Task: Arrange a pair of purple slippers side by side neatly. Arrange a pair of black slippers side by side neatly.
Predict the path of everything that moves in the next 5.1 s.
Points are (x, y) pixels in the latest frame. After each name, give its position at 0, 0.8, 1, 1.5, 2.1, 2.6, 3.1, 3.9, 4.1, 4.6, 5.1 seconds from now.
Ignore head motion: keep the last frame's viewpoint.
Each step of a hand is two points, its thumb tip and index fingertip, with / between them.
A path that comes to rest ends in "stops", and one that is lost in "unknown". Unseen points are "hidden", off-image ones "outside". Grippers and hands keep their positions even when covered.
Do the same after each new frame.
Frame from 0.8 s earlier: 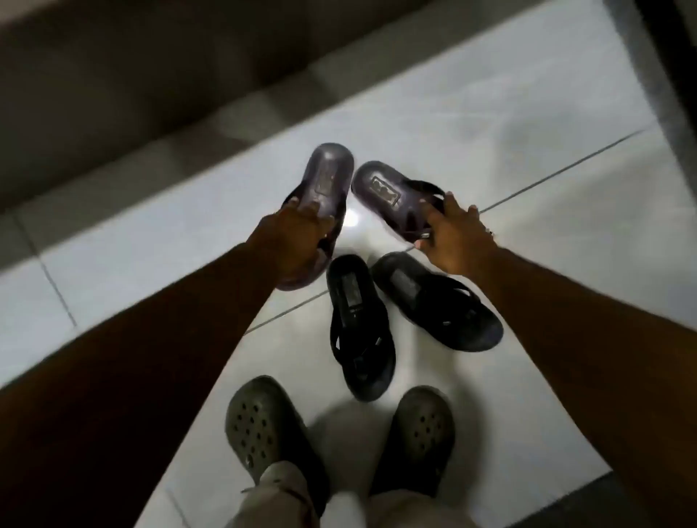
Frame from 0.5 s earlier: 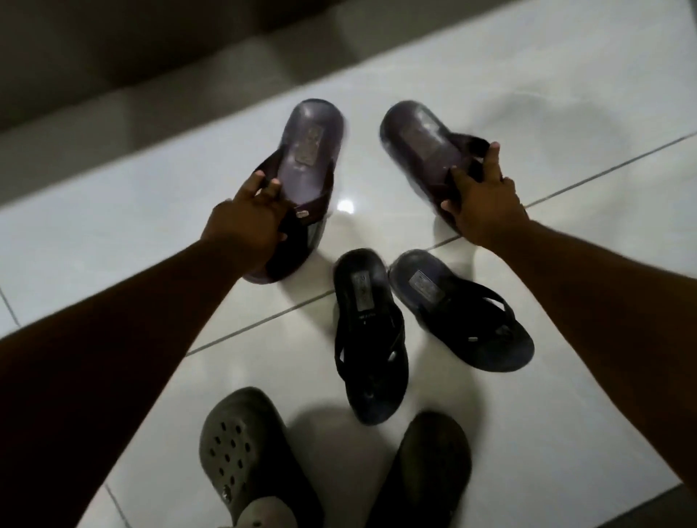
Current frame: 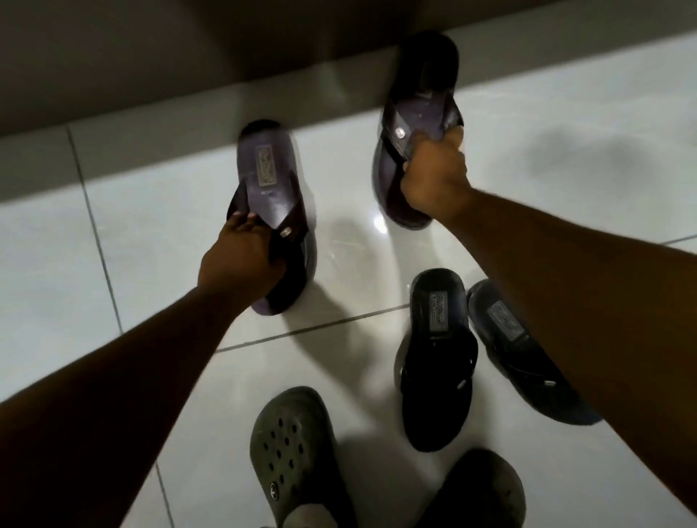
purple flip-flop slipper: (272, 216) (506, 159) (459, 155) (265, 228) (219, 252) (238, 242) (238, 242) (238, 242) (238, 242) (238, 242) (226, 249)
purple flip-flop slipper: (418, 131) (373, 151) (349, 178) (203, 248) (155, 272) (174, 265) (174, 265) (174, 265) (174, 265) (174, 265) (158, 270)
black flip-flop slipper: (438, 359) (438, 359) (438, 359) (438, 359) (438, 359) (438, 359) (438, 359) (454, 350) (474, 288) (428, 218) (407, 207)
black flip-flop slipper: (529, 357) (529, 357) (529, 357) (529, 357) (529, 357) (532, 347) (499, 217) (347, 183) (346, 247) (355, 228) (356, 216)
left hand: (277, 255)/(264, 239) (431, 199)/(404, 128) (357, 228)/(347, 182) (208, 301)/(202, 254) (185, 320)/(179, 275) (426, 412)/(436, 343) (421, 394)/(420, 346) (362, 242)/(351, 201) (369, 299)/(357, 263) (375, 273)/(370, 239) (195, 315)/(173, 262)
right hand: (416, 163)/(426, 138) (541, 129)/(530, 139) (473, 143)/(482, 145) (261, 231)/(286, 186) (226, 248)/(258, 212) (534, 367)/(555, 317) (483, 229)/(509, 198) (444, 385)/(452, 325) (457, 320)/(469, 264) (417, 258)/(418, 207) (251, 301)/(221, 236)

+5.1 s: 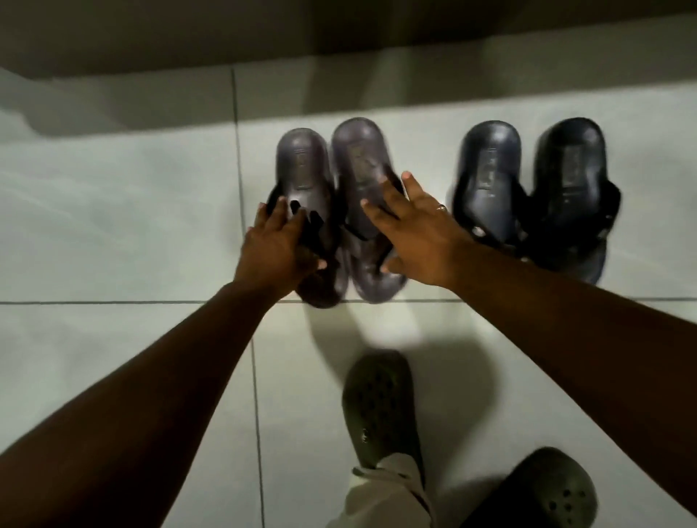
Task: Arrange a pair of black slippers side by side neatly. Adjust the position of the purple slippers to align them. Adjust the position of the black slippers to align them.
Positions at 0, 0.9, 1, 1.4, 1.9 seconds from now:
purple flip-flop slipper: (368, 209) (176, 214) (163, 213) (222, 208) hidden
purple flip-flop slipper: (308, 217) (121, 218) (109, 218) (180, 211) hidden
black flip-flop slipper: (573, 204) (581, 208) (582, 208) (586, 210) outside
black flip-flop slipper: (490, 196) (490, 196) (490, 196) (490, 196) (603, 197)
left hand: (324, 264)/(309, 212) (151, 261)/(139, 206) (171, 248)/(154, 189) (461, 259)/(455, 191) (669, 242)/(658, 206)
right hand: (378, 262)/(363, 196) (175, 261)/(163, 204) (191, 241)/(189, 181) (533, 246)/(551, 198) outside

